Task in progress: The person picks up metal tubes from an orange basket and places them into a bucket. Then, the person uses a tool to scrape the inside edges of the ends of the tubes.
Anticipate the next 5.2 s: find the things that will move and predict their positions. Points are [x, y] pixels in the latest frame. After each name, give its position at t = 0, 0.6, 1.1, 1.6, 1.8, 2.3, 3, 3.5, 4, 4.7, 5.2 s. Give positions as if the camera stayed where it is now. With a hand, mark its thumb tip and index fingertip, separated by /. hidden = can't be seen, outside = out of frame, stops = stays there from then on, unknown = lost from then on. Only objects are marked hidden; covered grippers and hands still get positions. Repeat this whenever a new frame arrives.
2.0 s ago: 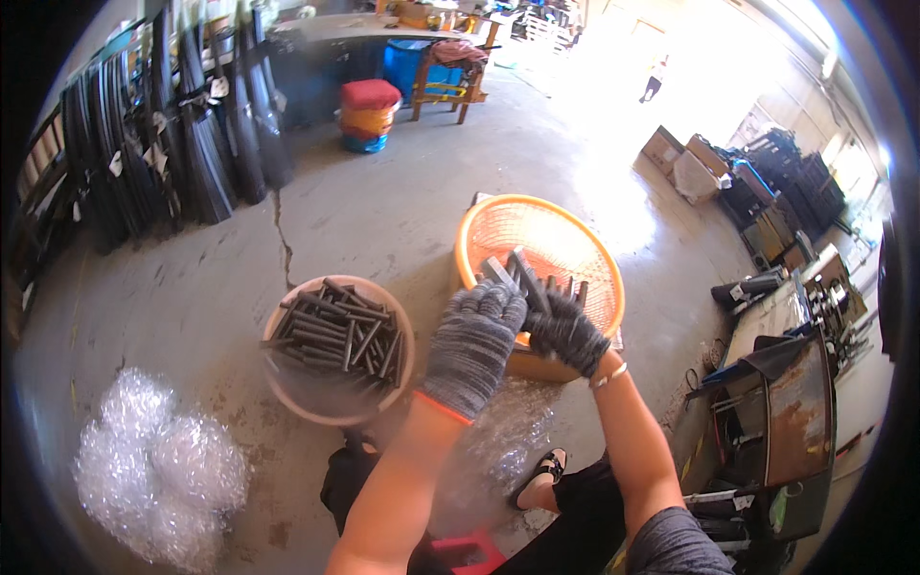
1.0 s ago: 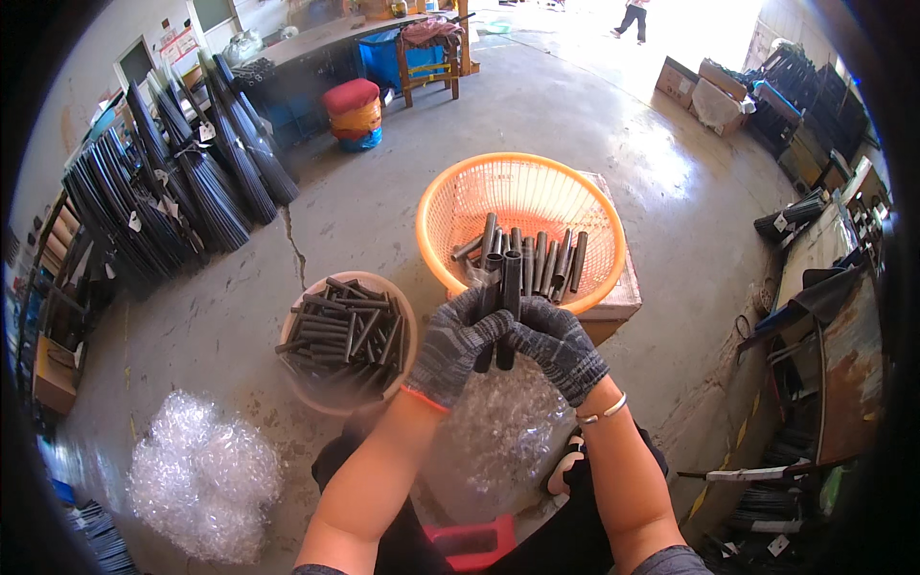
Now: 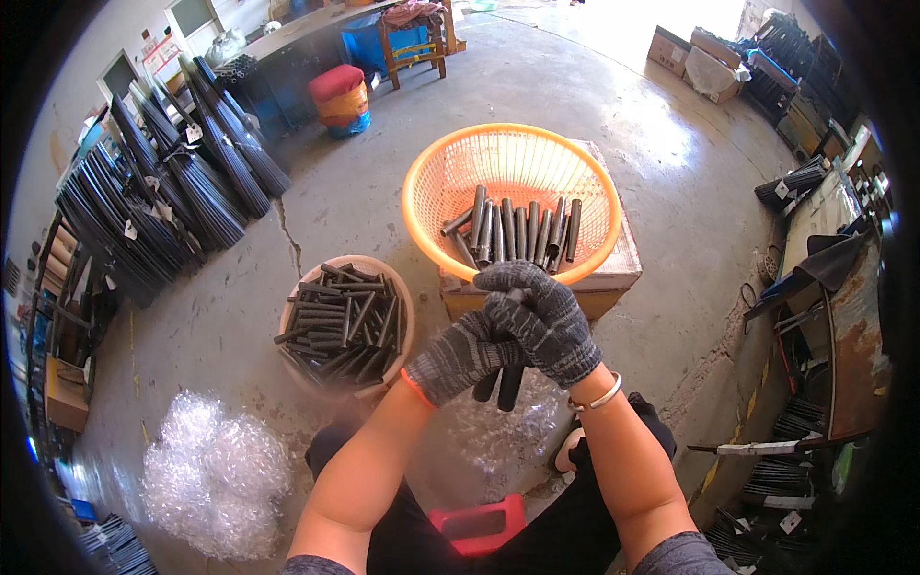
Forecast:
bunch of dark tubes: [506, 352] [501, 376] [498, 397] [482, 378] [484, 390] [472, 396] [484, 355] [458, 380] [408, 379] [436, 387] [433, 400]
left hand: [530, 347]/[531, 331] [525, 387]/[543, 361] [510, 415]/[536, 387] [500, 381]/[520, 350] [486, 409]/[514, 374] [505, 391]/[521, 358] [490, 389]/[516, 329] [484, 361]/[505, 314] [427, 339]/[456, 322] [475, 373]/[486, 349] [466, 389]/[476, 369]
right hand: [498, 300]/[491, 277] [534, 275]/[521, 297] [642, 223]/[624, 242] [599, 261]/[602, 204] [527, 427]/[477, 329] [513, 369]/[503, 340] [543, 290]/[536, 289] [527, 315]/[540, 308] [591, 378]/[594, 361] [492, 319]/[487, 315] [566, 330]/[573, 332]

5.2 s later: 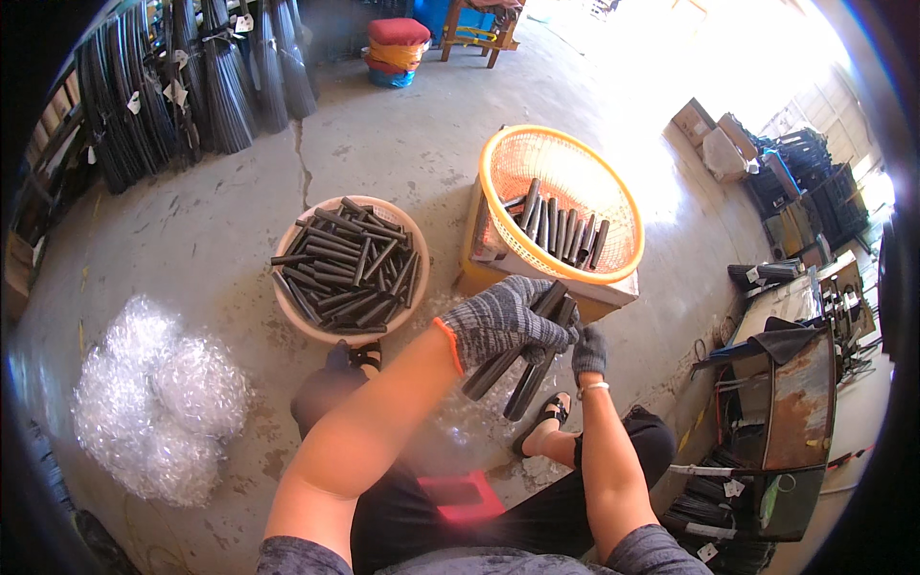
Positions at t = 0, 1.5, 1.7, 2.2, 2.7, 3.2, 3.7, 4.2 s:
bunch of dark tubes: [526, 348] [534, 329] [530, 351] [557, 324] [552, 320] [552, 293] [513, 288] [543, 299]
left hand: [569, 341]/[573, 327] [572, 315]/[578, 305] [573, 344]/[570, 332] [591, 318]/[595, 305] [584, 318]/[583, 308] [581, 283]/[587, 284] [566, 287]/[569, 284] [567, 293]/[570, 291]
right hand: [575, 327]/[577, 332] [538, 308]/[522, 292] [515, 372]/[521, 355] [595, 301]/[560, 296] [519, 391]/[523, 376] [551, 301]/[542, 290] [511, 378]/[514, 367] [507, 352]/[507, 341]

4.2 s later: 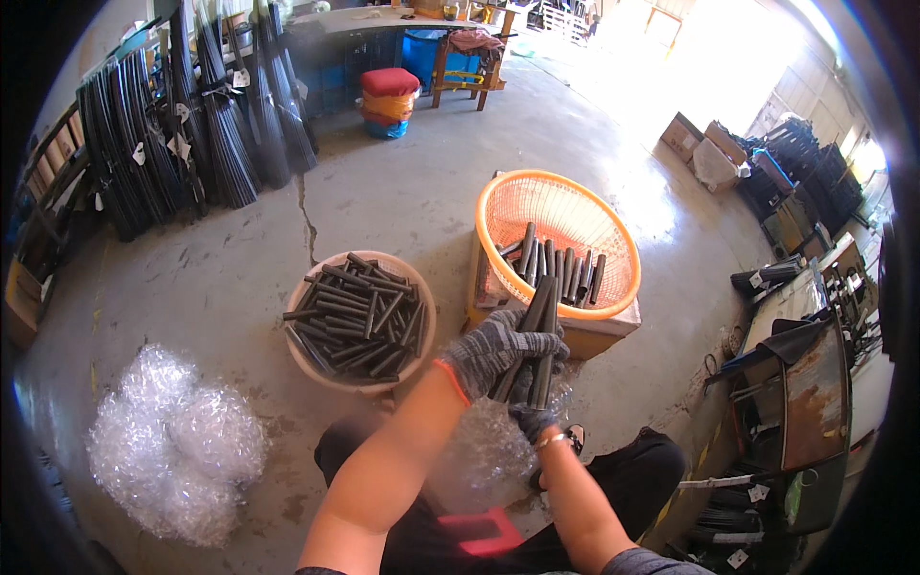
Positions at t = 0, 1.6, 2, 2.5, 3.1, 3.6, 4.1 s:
bunch of dark tubes: [535, 342] [545, 314] [522, 306] [537, 313] [542, 306] [541, 308] [545, 302]
right hand: [510, 392]/[510, 382] [556, 333]/[531, 319] [505, 457]/[507, 445] [515, 352]/[512, 337] [547, 346]/[532, 330] [521, 402]/[518, 400] [554, 356]/[546, 321]

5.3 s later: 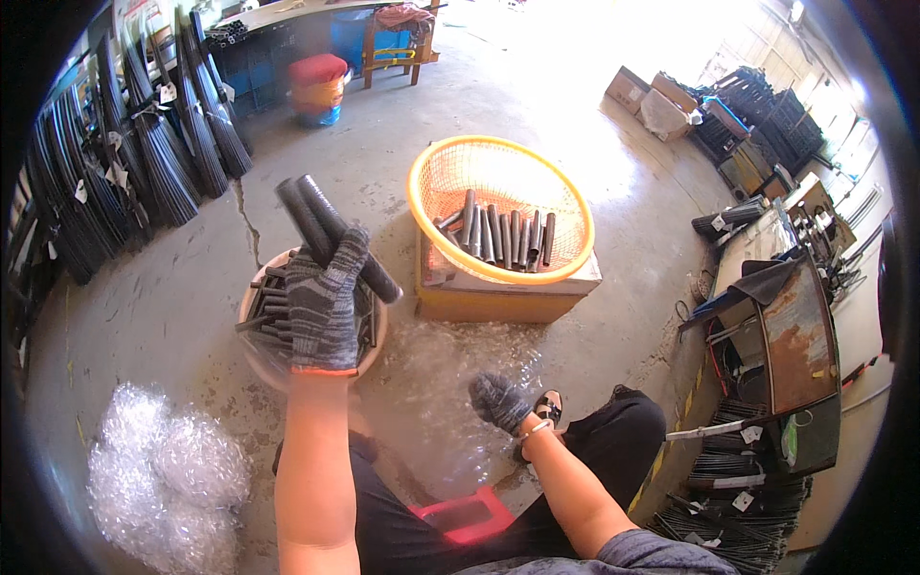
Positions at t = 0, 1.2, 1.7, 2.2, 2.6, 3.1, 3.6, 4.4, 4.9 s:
bunch of dark tubes: [335, 241] [305, 229] [420, 254] [357, 239] [430, 262] [433, 276] [333, 246] [326, 236] [342, 242]
left hand: [355, 229]/[360, 251] [348, 215]/[352, 239] [443, 248]/[438, 254] [395, 227]/[391, 241] [461, 268]/[458, 263] [446, 273]/[440, 276] [339, 225]/[348, 225] [336, 213]/[343, 226] [358, 220]/[357, 234]
right hand: [470, 402]/[466, 395] [482, 403]/[482, 401] [448, 324]/[432, 295] [481, 398]/[486, 395] [475, 340]/[470, 309] [460, 361]/[452, 367] [462, 395]/[470, 376] [499, 453]/[498, 436] [423, 314]/[411, 322]

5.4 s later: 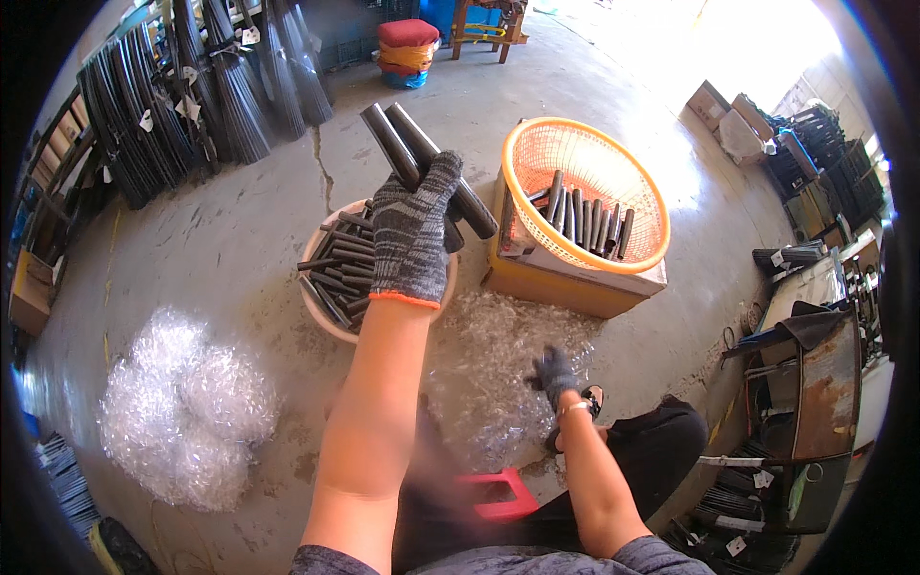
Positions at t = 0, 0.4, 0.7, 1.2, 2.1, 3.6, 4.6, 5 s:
bunch of dark tubes: [428, 175] [507, 196] [552, 271] [522, 354] [398, 350] hidden hidden hidden
left hand: [451, 155]/[448, 174] [541, 199]/[533, 214] [574, 282]/[555, 228] [586, 294]/[578, 270] [572, 281]/[567, 271] [558, 298]/[555, 284] [553, 294]/[554, 283] [544, 299]/[541, 286]
right hand: [533, 357]/[539, 348] [524, 265]/[525, 234] [530, 322]/[520, 298] [514, 366]/[509, 361] [395, 341]/[391, 328] [569, 400]/[572, 367] [562, 381]/[573, 360] [556, 420]/[542, 377]

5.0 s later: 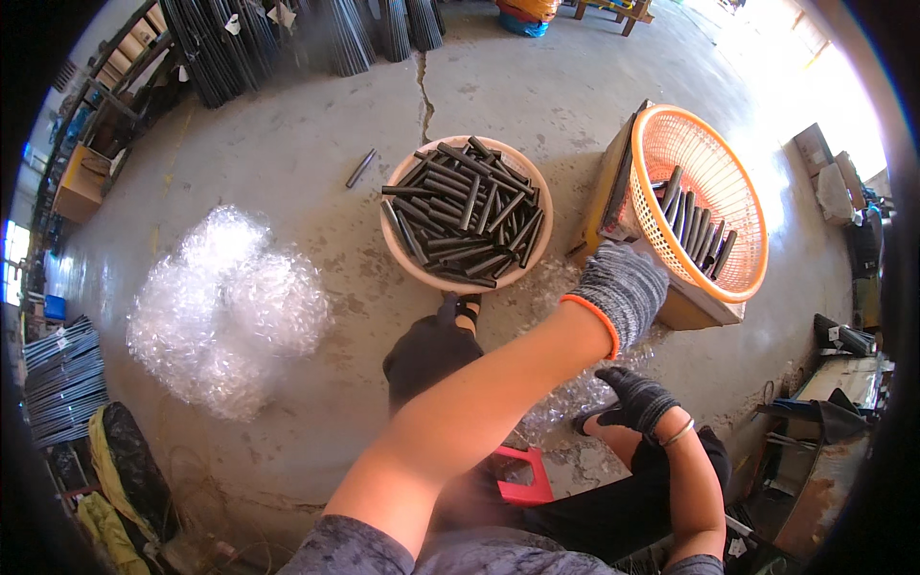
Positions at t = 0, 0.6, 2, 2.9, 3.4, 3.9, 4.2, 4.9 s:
single dark tube: [359, 168] [359, 168] [359, 168] [377, 137] [516, 148] [534, 159] [538, 164] [547, 178]
left hand: [640, 300]/[639, 285] [552, 297]/[547, 268] [337, 196]/[327, 184] [353, 144]/[350, 137] [515, 133]/[526, 126] [538, 153]/[544, 151] [535, 159]/[545, 157] [536, 208]/[535, 192]
right hand: [602, 421]/[602, 372] [581, 375]/[579, 342] [597, 408]/[581, 394] [589, 363]/[579, 332] [609, 408]/[600, 382] [629, 414]/[622, 386] [629, 422]/[621, 389] [617, 446]/[606, 421]

